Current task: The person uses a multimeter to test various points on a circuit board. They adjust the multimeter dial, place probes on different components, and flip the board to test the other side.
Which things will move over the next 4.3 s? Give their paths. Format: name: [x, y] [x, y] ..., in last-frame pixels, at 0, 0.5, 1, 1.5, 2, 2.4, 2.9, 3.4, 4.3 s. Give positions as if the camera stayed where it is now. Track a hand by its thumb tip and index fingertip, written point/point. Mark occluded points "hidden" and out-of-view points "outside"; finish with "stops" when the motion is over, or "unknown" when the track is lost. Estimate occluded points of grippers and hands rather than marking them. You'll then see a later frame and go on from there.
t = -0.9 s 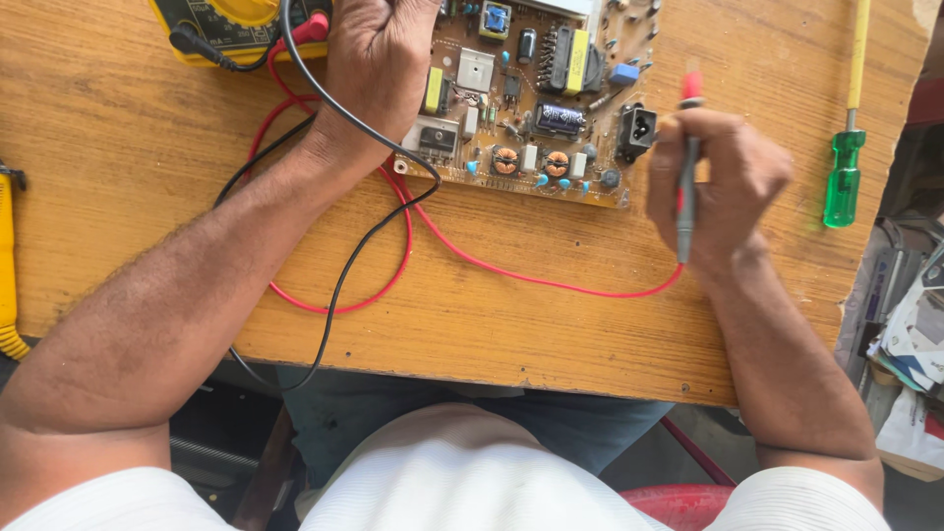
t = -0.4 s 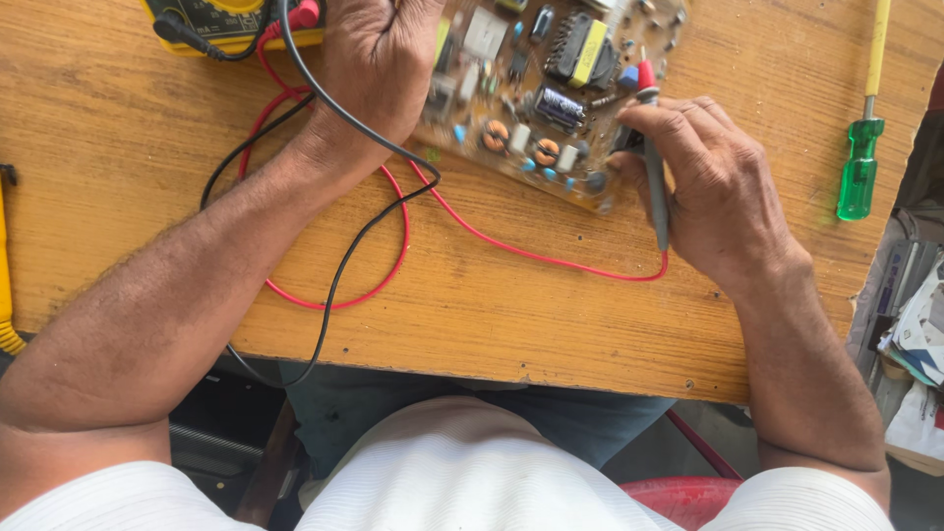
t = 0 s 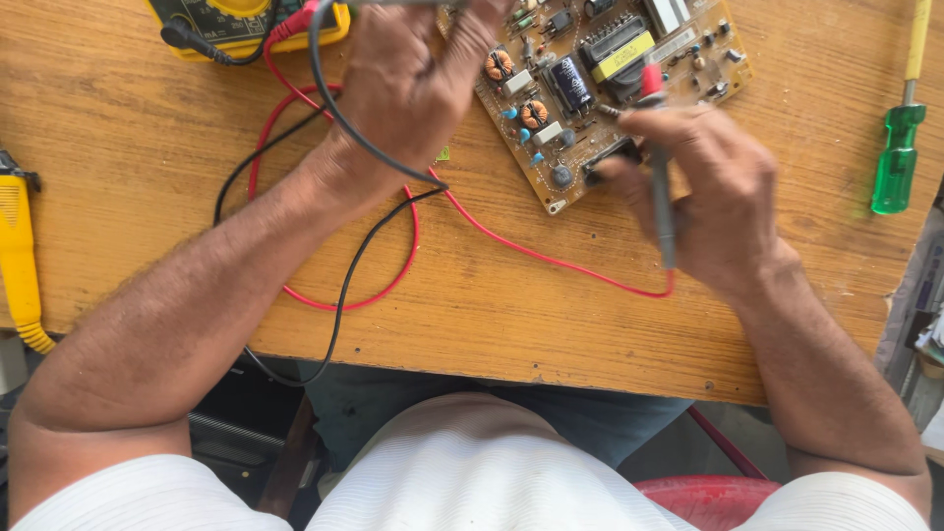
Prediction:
grey test probe with red tip and lead: [659, 165] [716, 153] [695, 171] [684, 176] [685, 172] [686, 164] [683, 172] [662, 197] [655, 198]
grey test probe with black lead: [413, 3] [514, 116] [526, 132] [529, 129] [532, 123] [542, 109] [529, 113] [528, 120] [536, 120]
left hand: [491, 11]/[511, 1] [567, 137]/[569, 109] [572, 151]/[568, 118] [576, 154]/[566, 120] [573, 151]/[570, 120] [579, 149]/[574, 115] [574, 145]/[566, 119] [580, 143]/[574, 110] [579, 145]/[574, 115]
right hand: [607, 160]/[631, 119] [660, 129]/[676, 91] [636, 142]/[637, 139] [626, 150]/[630, 140] [628, 150]/[631, 135] [625, 139]/[633, 124] [625, 146]/[628, 136] [603, 173]/[608, 154] [595, 179]/[602, 151]

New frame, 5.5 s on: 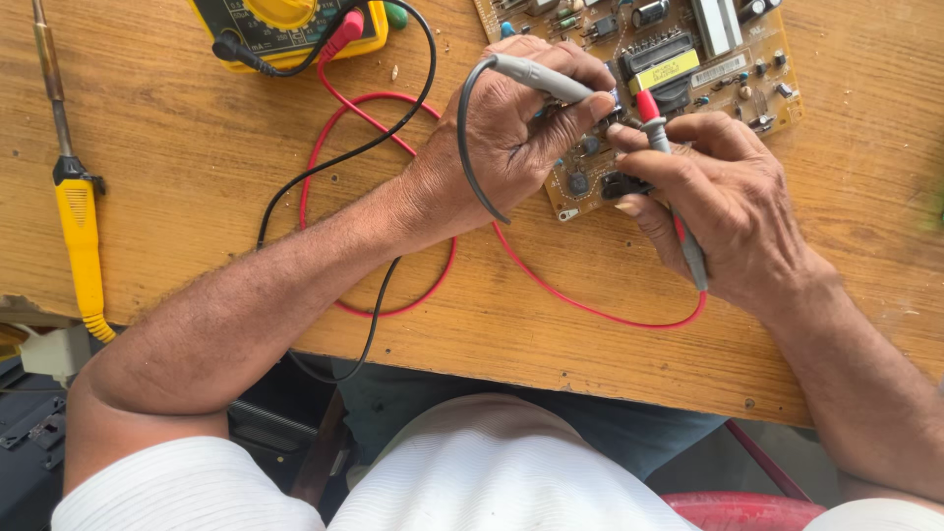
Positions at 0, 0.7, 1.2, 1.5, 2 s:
grey test probe with red tip and lead: [673, 189] [686, 183] [724, 168] [817, 162] [717, 239]
grey test probe with black lead: [549, 80] [553, 82] [535, 65] [487, 17] [529, 56]
left hand: [606, 108]/[602, 93] [608, 113]/[603, 97] [604, 100]/[601, 93] [549, 46]/[567, 43] [595, 99]/[586, 98]
right hand: [622, 197]/[635, 164] [642, 173]/[650, 163] [676, 148]/[677, 143] [771, 152]/[776, 125] [665, 225]/[664, 158]

